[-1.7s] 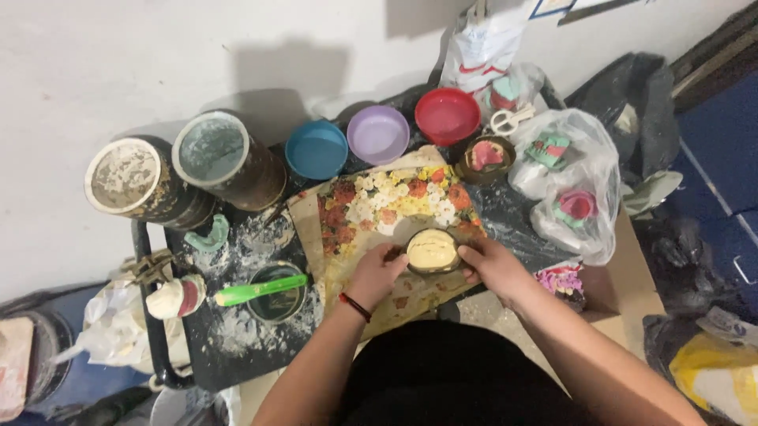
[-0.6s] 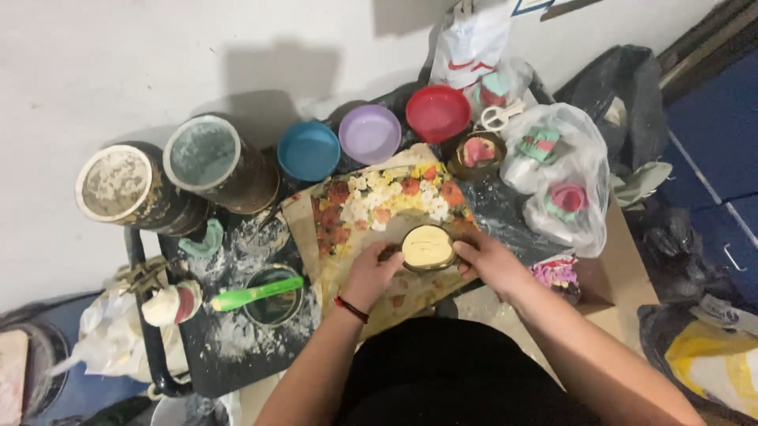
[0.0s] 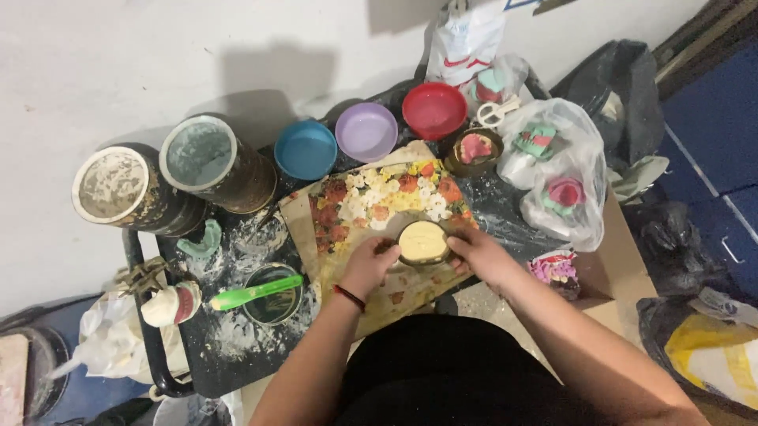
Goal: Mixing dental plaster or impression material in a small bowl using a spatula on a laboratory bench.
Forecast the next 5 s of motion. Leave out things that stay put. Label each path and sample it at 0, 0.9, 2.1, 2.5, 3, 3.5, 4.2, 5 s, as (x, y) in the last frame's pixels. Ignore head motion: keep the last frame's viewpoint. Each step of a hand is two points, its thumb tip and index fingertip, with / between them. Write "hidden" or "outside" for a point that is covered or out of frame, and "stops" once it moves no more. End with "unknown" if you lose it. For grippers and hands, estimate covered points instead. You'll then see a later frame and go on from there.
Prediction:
left hand: (403, 247)/(394, 246) (404, 243)/(392, 240) (404, 248)/(391, 247) (399, 248)/(391, 245) (398, 248)/(390, 245) (397, 247)/(388, 245) (287, 294)/(262, 269) (300, 310)/(266, 251)
right hand: (450, 238)/(451, 235) (453, 236)/(452, 229) (450, 242)/(451, 234) (452, 239)/(454, 229) (450, 238)/(452, 229) (450, 238)/(453, 227) (382, 225)/(414, 230) (342, 302)/(347, 303)

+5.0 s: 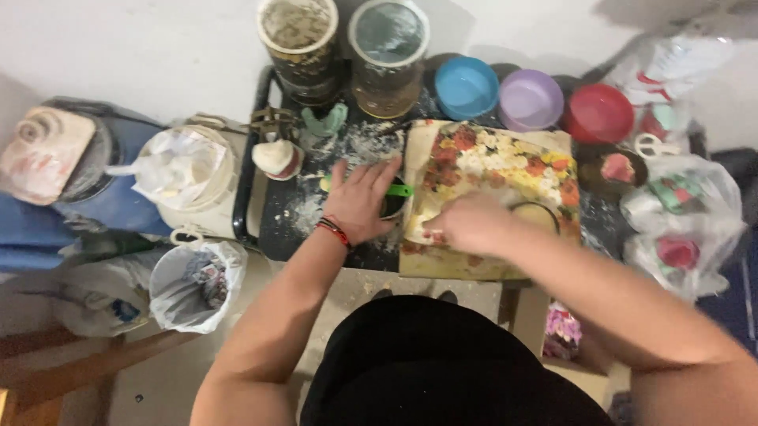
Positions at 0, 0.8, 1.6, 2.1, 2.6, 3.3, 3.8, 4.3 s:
left hand: (389, 226)/(397, 157) (400, 242)/(401, 163) (398, 225)/(401, 160) (411, 242)/(414, 160) (504, 221)/(485, 211) (503, 220)/(489, 215) (509, 221)/(492, 216) (513, 223)/(495, 216)
right hand: (437, 238)/(436, 242) (587, 257)/(565, 230) (417, 241)/(388, 212) (509, 247)/(504, 218) (556, 234)/(550, 235) (560, 235)/(552, 237) stops

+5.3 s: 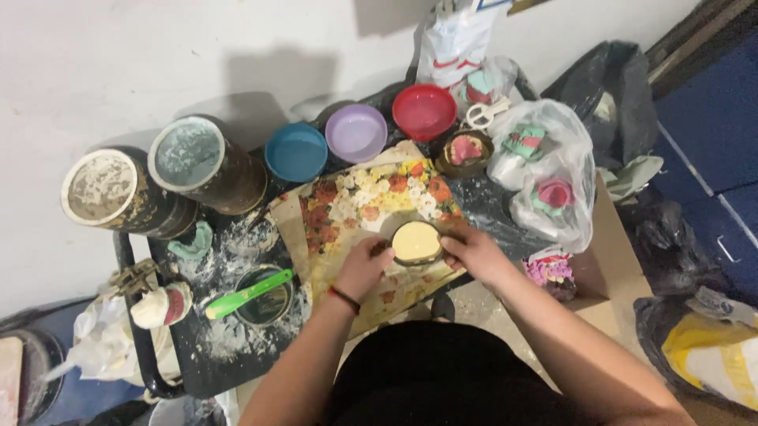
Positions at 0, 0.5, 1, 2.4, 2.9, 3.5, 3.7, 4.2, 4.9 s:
left hand: (395, 248)/(385, 245) (396, 248)/(386, 244) (396, 248)/(389, 245) (393, 245)/(384, 240) (392, 248)/(384, 244) (395, 247)/(384, 244) (395, 251)/(383, 245) (370, 265)/(353, 249) (299, 322)/(257, 257)
right hand: (442, 239)/(445, 236) (442, 238)/(442, 235) (441, 235)/(441, 235) (443, 233)/(447, 228) (441, 236)/(442, 232) (441, 233)/(444, 227) (443, 234)/(445, 233) (421, 221)/(434, 230) (292, 308)/(272, 300)

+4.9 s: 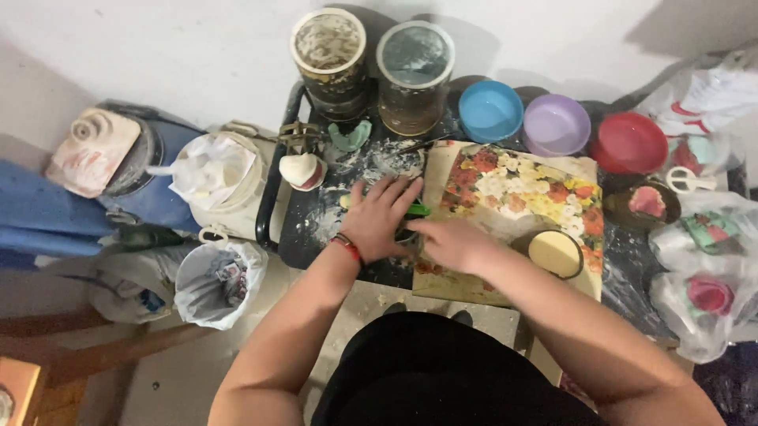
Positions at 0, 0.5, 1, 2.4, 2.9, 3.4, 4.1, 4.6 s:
left hand: (409, 255)/(421, 179) (410, 241)/(420, 178) (415, 244)/(424, 179) (411, 241)/(424, 178) (530, 248)/(516, 237) stops
right hand: (425, 239)/(403, 222) (443, 240)/(414, 225) (540, 273)/(529, 267) (458, 269)/(446, 253) (588, 264)/(580, 261) (584, 263)/(575, 265) (592, 266)/(581, 272) (593, 260)/(585, 262)

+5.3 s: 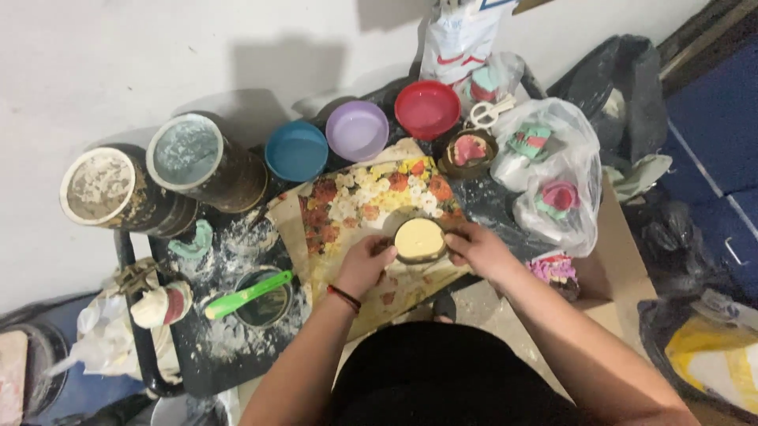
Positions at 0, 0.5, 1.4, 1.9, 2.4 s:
metal dental flask filled with yellow plaster: (419, 240) (417, 244) (517, 297) outside outside
left hand: (404, 250)/(390, 244) (384, 260)/(368, 247) unknown
right hand: (447, 237)/(448, 237) (444, 238)/(456, 212) (518, 327)/(474, 255) outside outside

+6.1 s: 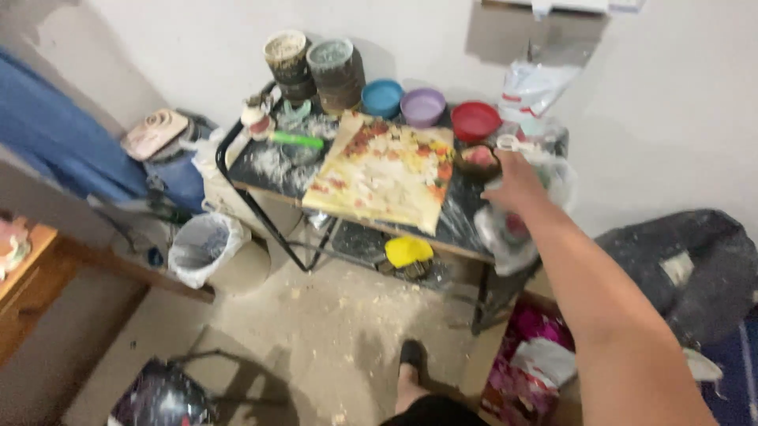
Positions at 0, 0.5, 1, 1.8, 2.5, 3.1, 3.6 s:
metal dental flask with pink denture: (477, 160) (470, 157) (465, 153) (386, 176) stops
green spatula: (296, 140) (296, 140) (296, 140) (296, 140) (298, 131) (320, 151) (333, 168)
right hand: (484, 192)/(497, 152) (465, 178)/(476, 130) (458, 169)/(469, 125) (379, 196)/(383, 152) (291, 125)/(299, 127) (305, 143)/(316, 149) (314, 171)/(322, 175)

